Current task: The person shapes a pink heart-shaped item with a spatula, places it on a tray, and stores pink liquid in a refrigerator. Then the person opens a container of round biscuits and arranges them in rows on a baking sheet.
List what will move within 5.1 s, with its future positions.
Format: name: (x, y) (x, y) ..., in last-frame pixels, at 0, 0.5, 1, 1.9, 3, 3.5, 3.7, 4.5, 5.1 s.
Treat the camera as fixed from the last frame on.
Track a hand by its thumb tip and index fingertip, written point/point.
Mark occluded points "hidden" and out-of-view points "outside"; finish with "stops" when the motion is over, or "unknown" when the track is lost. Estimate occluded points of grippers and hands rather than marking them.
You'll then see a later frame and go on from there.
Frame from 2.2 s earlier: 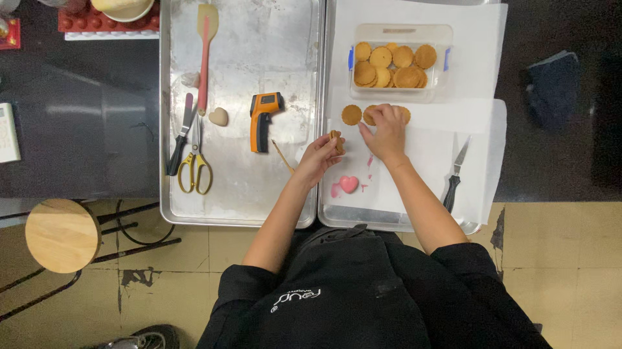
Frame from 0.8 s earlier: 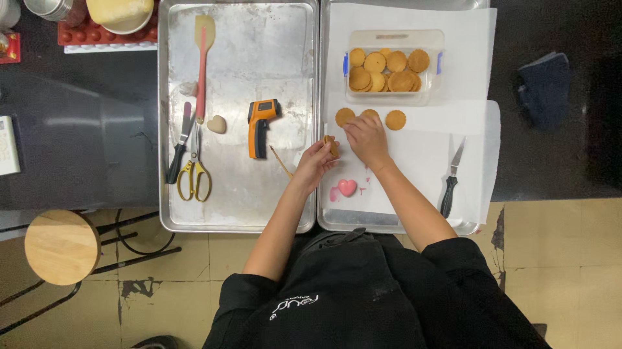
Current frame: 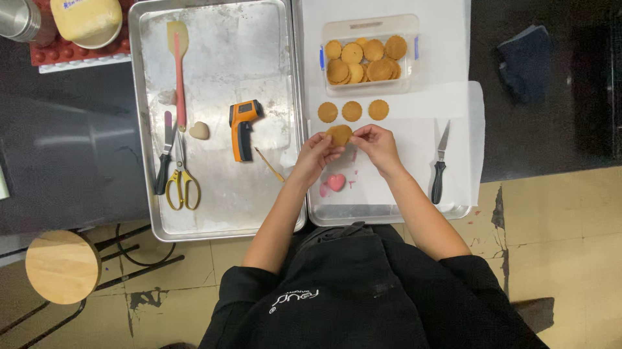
round golden biscuit: (341, 135) (365, 133) (410, 108) stops
round golden biscuit: (335, 137) (338, 135) (346, 134) (432, 106) hidden (428, 103) stops
round golden biscuit: hidden hidden hidden hidden (397, 89) (453, 104) (459, 107) (446, 103) (446, 103)
round golden biscuit: hidden hidden hidden hidden (381, 95) (351, 133) (342, 134) (331, 136) (332, 132)
round golden biscuit: hidden hidden hidden hidden hidden (464, 105) (471, 104) (449, 112) (356, 130)
left hand: (329, 133)/(335, 134) (333, 133)/(335, 136) (338, 140)/(336, 137) (346, 141)/(347, 136) (350, 132)/(353, 126) (346, 133)/(347, 132) (336, 133)/(339, 131) (326, 134)/(327, 130) (334, 143)/(330, 134)
right hand: (351, 137)/(354, 133) (370, 132)/(373, 128) (406, 123)/(406, 119) (439, 108)/(445, 103) (387, 87)/(390, 82) (453, 102)/(461, 95) (462, 101)/(469, 95) (451, 101)/(451, 95) (359, 127)/(361, 123)

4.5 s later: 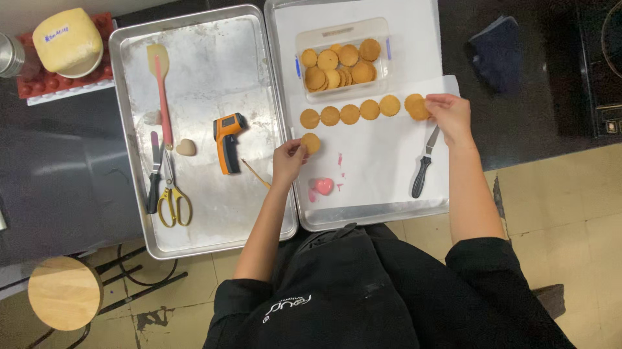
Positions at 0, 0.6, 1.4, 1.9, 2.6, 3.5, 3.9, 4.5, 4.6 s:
round golden biscuit: (420, 110) (333, 135) stops
round golden biscuit: hidden hidden hidden hidden (359, 101) hidden hidden (356, 136) (356, 136)
round pale golden biscuit: hidden hidden hidden hidden (339, 115) (346, 130) (350, 132) (312, 65) (312, 65)
left hand: (304, 142)/(306, 138) (313, 150)/(308, 141) (309, 157)/(307, 143) (305, 155)/(303, 144) (333, 118)/(337, 115) (338, 139)/(337, 131) (340, 133)/(339, 124) (319, 97)/(318, 89) (320, 112)/(321, 106)
right hand: (422, 99)/(422, 93) (336, 132)/(339, 128) (333, 82)/(336, 65) (317, 78)/(321, 66) (361, 99)/(359, 101) (358, 125)/(351, 128) (359, 130)/(355, 128) (366, 64)/(368, 54) (364, 66)/(368, 53)

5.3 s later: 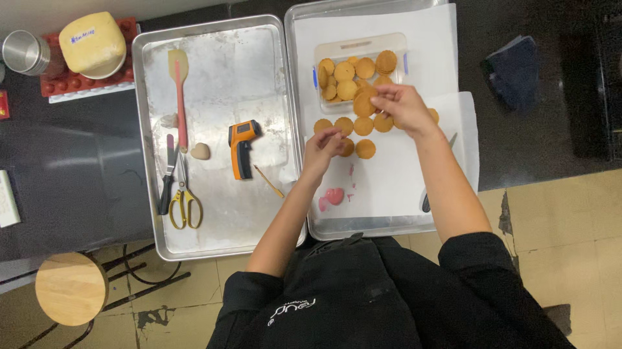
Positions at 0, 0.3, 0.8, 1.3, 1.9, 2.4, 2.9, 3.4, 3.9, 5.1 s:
round golden biscuit: (366, 99) (373, 132) (390, 142) (394, 151) (386, 147) (386, 147) (386, 147) (385, 147) (385, 140) (385, 140)
round golden biscuit: hidden (366, 131) (373, 144) (343, 148) (366, 158) (409, 142) stops
round golden biscuit: hidden (363, 136) (367, 149) (340, 148) (363, 160) (357, 155) (401, 151) (433, 140) stops
left hand: (340, 133)/(341, 129) (361, 139)/(358, 133) (363, 148)/(362, 140) (335, 149)/(333, 143) (360, 156)/(359, 149) (352, 154)/(350, 149) (381, 171)/(379, 159) (394, 186)/(387, 154) (380, 182)/(366, 150) (373, 179)/(361, 151)
right hand: (373, 100)/(371, 92) (377, 135)/(379, 128) (399, 140)/(392, 139) (398, 147)/(401, 142) (379, 152)/(375, 155) (417, 138)/(415, 142) (407, 154)/(408, 145) (404, 162)/(410, 147) (422, 150)/(441, 136) (396, 165)/(403, 144)

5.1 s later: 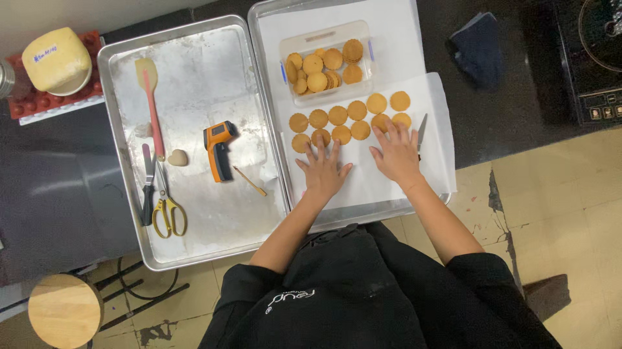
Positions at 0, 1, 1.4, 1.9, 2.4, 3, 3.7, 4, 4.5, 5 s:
clear plastic biscuit container: (328, 64) (328, 64) (328, 64) (320, 36) (315, 31) stops
round golden biscuit: (298, 122) (298, 122) (298, 122) (298, 120) (297, 117) (290, 107) stops
round golden biscuit: (319, 118) (319, 118) (319, 118) (319, 118) (317, 115) (309, 103) stops
round golden biscuit: (338, 115) (338, 115) (338, 115) (338, 115) (337, 109) (328, 98) stops
round golden biscuit: (357, 111) (357, 111) (357, 111) (357, 107) (356, 103) (348, 93) stops
round golden biscuit: (376, 104) (376, 104) (376, 104) (376, 104) (376, 104) (376, 96) (364, 85) stops
round golden biscuit: (399, 101) (399, 101) (399, 101) (399, 101) (399, 101) (399, 98) (386, 83) stops
round golden biscuit: (301, 143) (301, 143) hidden hidden hidden (299, 136) (297, 136) (291, 132) stops
round golden biscuit: (321, 139) (321, 135) (320, 134) (319, 133) (319, 133) (318, 133) (317, 133) (309, 129) stops
round golden biscuit: (341, 135) (341, 135) (341, 135) (341, 135) (341, 135) (341, 135) (341, 135) (341, 135) (334, 128) (331, 117)
round golden biscuit: (360, 130) (360, 130) (360, 130) (360, 130) (360, 130) (360, 130) (360, 130) (360, 130) (353, 122) (350, 114)
round golden biscuit: (381, 123) (383, 117) (383, 117) (383, 116) (383, 116) (383, 116) (383, 116) (377, 114) (373, 109) (367, 104)
round golden biscuit: (400, 122) (404, 118) (404, 118) (404, 118) (404, 118) (403, 117) (403, 117) (399, 116) (392, 110) (387, 103)
left hand: (351, 167)/(337, 140) (350, 164)/(329, 137) (339, 148)/(319, 119) (318, 98)/(302, 67) (331, 145)/(315, 120) (330, 157)/(313, 131) (342, 159)/(325, 134) (334, 153)/(317, 130) (363, 151)/(348, 123) (348, 147)/(330, 120)
right hand: (372, 150)/(376, 128) (359, 155)/(365, 130) (358, 139)/(363, 114) (351, 90)/(351, 63) (337, 140)/(338, 118) (366, 122)/(374, 102) (364, 140)/(371, 118) (360, 144)/(367, 122) (361, 133)/(369, 112) (364, 127)/(371, 105)

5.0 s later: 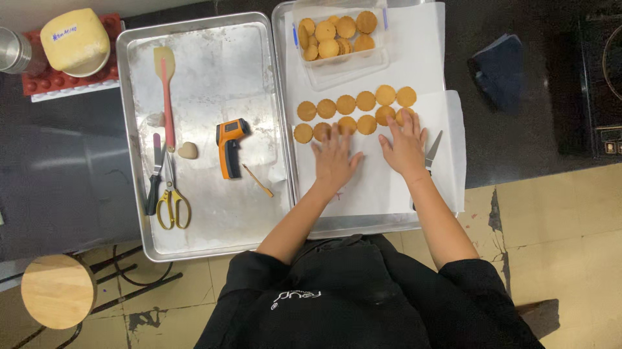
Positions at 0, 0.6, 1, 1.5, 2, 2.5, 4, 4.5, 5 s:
round pale golden biscuit: hidden hidden hidden (325, 33) (342, 98) (422, 97) stops
round golden biscuit: hidden hidden hidden hidden (329, 105) (342, 131) (348, 148) (348, 150) (368, 159)
round golden biscuit: hidden hidden hidden hidden hidden (337, 136) (339, 151) (339, 153) (352, 159)
round golden biscuit: hidden hidden hidden hidden hidden (334, 139) (336, 153) (336, 155) (348, 160)
left hand: (361, 156)/(346, 127) (346, 155)/(329, 130) (338, 164)/(319, 135) (323, 167)/(305, 138) (324, 112)/(325, 100) (332, 136)/(336, 132) (340, 150)/(343, 144) (339, 152)/(342, 146) (357, 159)/(357, 149)
right hand: (379, 138)/(388, 117) (355, 125)/(359, 102) (335, 43)/(339, 37) (323, 50)/(331, 23) (339, 92)/(337, 91) (436, 95)/(429, 97) (412, 114)/(417, 98) (412, 169)/(408, 159) (368, 162)/(370, 158)

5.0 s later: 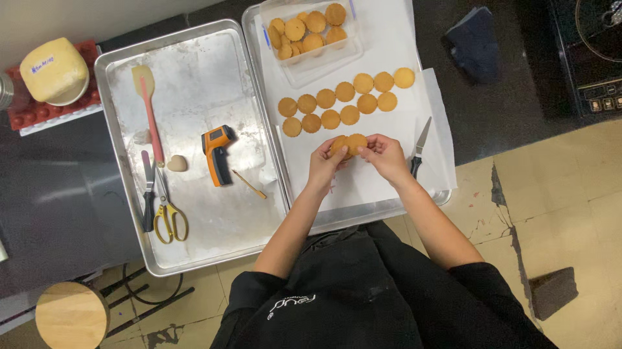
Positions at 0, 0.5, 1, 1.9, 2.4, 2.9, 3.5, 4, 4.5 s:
round golden biscuit: (357, 144) (409, 97) (404, 97) (404, 97) (404, 97) (404, 97) (404, 97) hidden hidden
round golden biscuit: (341, 146) (330, 149) (328, 143) (311, 89) (304, 76) (299, 75) (295, 84) stops
round golden biscuit: (337, 148) (327, 151) (319, 145) (280, 103) (282, 101) (275, 86) (281, 88) (275, 87) (275, 87)
left hand: (345, 146)/(345, 137) (319, 145)/(326, 140) (317, 141)/(321, 134) (276, 101)/(274, 96) (279, 97)/(278, 97) (269, 78)/(269, 76) (275, 91)/(275, 86) (273, 135)/(270, 129) (264, 159)/(263, 155)
right hand: (357, 148)/(358, 143) (411, 98)/(417, 92) (364, 110)/(364, 112) (312, 78)/(313, 82) (306, 62)/(308, 69) (299, 66)/(302, 68) (304, 74)/(310, 77) (311, 10)/outside (316, 5)/outside

